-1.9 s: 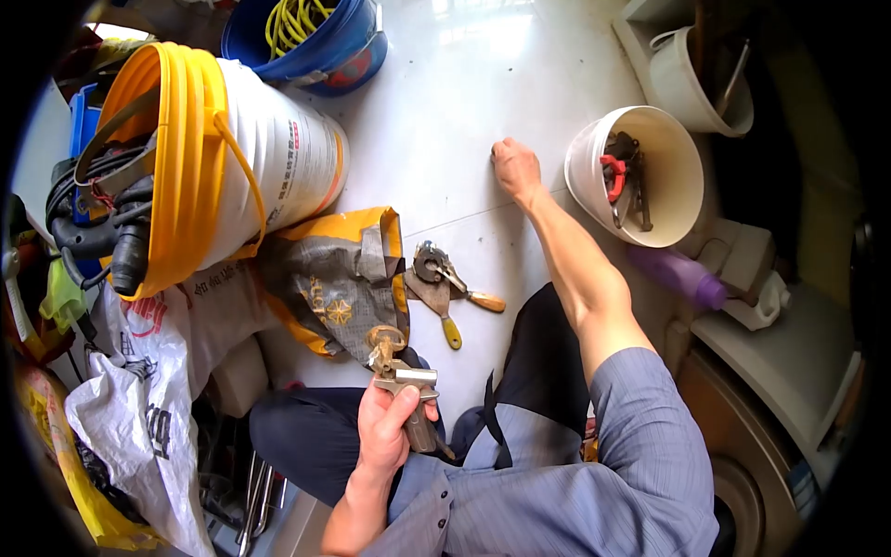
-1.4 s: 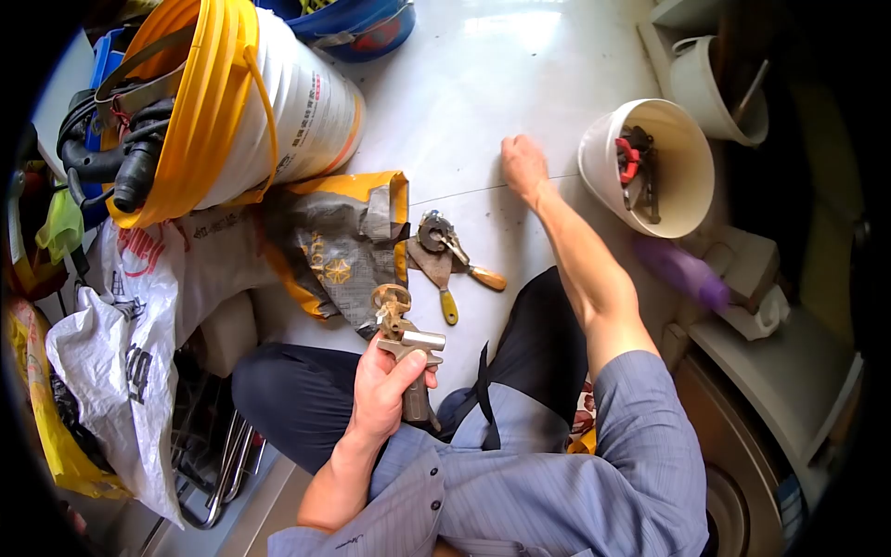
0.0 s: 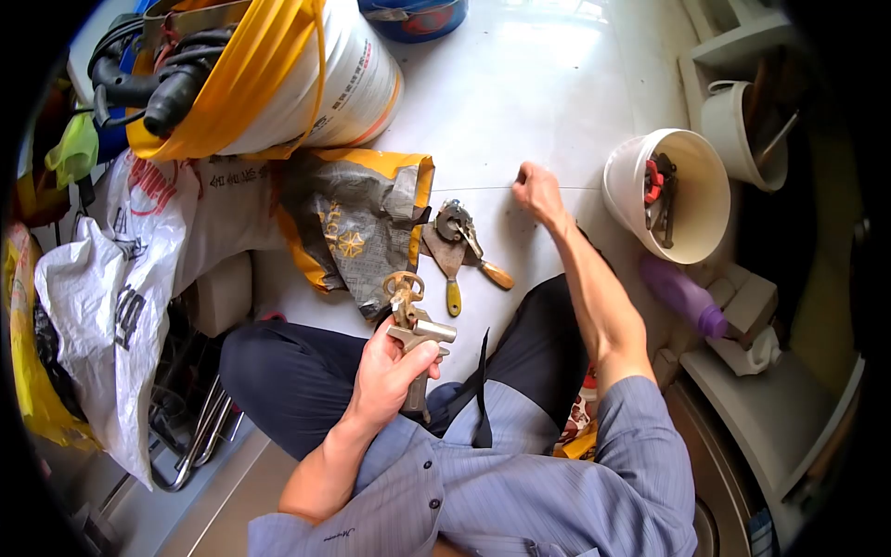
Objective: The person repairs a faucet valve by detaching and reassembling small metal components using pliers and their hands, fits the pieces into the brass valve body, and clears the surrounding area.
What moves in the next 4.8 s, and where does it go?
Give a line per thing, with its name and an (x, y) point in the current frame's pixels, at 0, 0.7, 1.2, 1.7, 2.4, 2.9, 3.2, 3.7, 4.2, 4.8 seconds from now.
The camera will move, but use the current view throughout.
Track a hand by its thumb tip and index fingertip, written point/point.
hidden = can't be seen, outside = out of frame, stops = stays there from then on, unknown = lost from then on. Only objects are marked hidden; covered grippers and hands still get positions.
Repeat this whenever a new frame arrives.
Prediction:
metal faucet valve: (415, 337) (398, 347) (402, 320) (422, 348) (412, 415) (451, 388) (533, 327) (434, 436) outside hidden
left hand: (431, 344)/(429, 326) (414, 354)/(416, 337) (374, 321)/(404, 308) (405, 349)/(420, 324) (425, 475)/(433, 425) (442, 429)/(446, 379) (325, 403)/(332, 374) (326, 324)/(360, 317) outside unknown
right hand: (519, 182)/(520, 178) (485, 233)/(483, 228) (394, 377)/(395, 364) (424, 393)/(420, 372) (389, 436)/(393, 422) (425, 427)/(427, 414) (502, 367)/(494, 338) (406, 487)/(406, 462) outside unknown

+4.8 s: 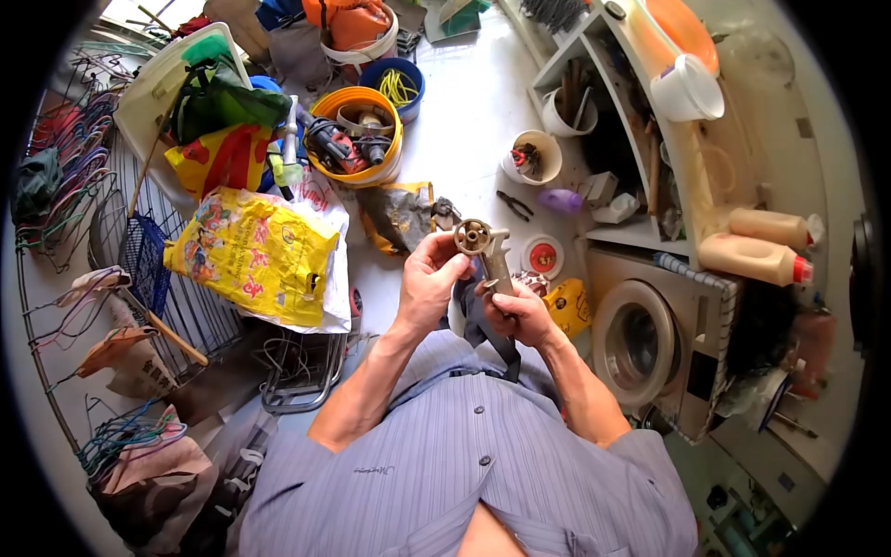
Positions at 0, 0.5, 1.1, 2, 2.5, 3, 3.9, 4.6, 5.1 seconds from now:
metal faucet valve: (489, 251) (464, 229) (470, 240) (332, 223) (303, 251) (292, 258) (296, 245) hidden hidden
yellow printed plastic bag: (259, 256) (259, 256) (251, 247) (204, 269) (232, 256) (204, 256) (146, 265) (139, 257) (190, 229)
black plastic bag: (301, 241) (301, 241) (301, 241) (301, 241) (301, 241) (301, 241) (185, 277) (171, 272) (235, 247)
left hand: (466, 255)/(467, 237) (439, 248)/(426, 241) (308, 286)/(289, 282) (202, 321)/(197, 328) (308, 266)/(268, 256) (221, 282)/(218, 277) (140, 291)/(130, 297) (137, 289)/(128, 293) (214, 255)/(200, 246)
right hand: (497, 297)/(481, 294) (484, 264)/(482, 260) (490, 258)/(498, 251) (338, 240)/(351, 235) (314, 264)/(321, 262) (310, 268)/(320, 267) (316, 263)/(319, 250) (292, 260)/(302, 245) (337, 260)/(338, 255)

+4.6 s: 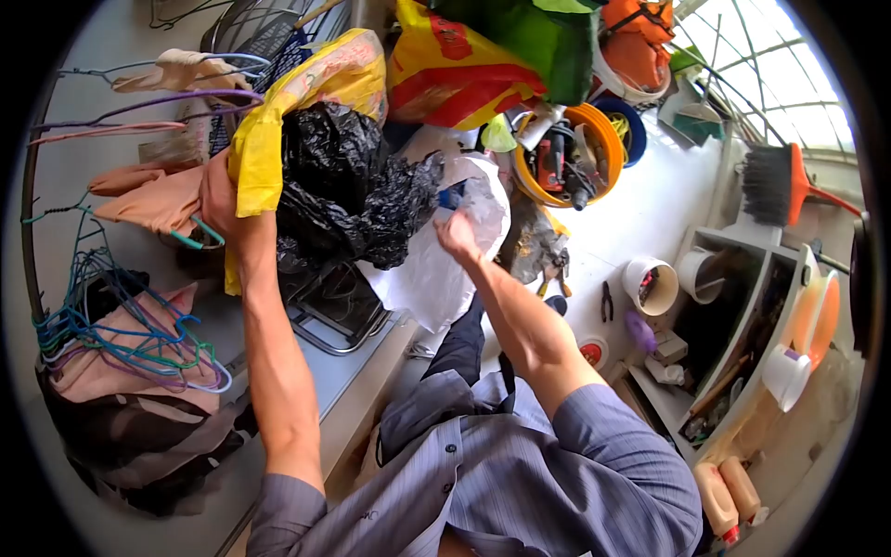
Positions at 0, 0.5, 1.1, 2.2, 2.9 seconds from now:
yellow printed plastic bag: (295, 104) (405, 136) (433, 191) (423, 210) (453, 258)
black plastic bag: (351, 188) (465, 232) (476, 303) stops
left hand: (263, 150)/(242, 144) (409, 196)/(400, 171) (460, 264)/(453, 212) (441, 226)/(412, 211) (526, 209)/(517, 197)
right hand: (436, 222)/(453, 215) (511, 297)/(510, 286) (563, 414)/(560, 415) (593, 417)/(590, 414) (586, 426)/(583, 423)

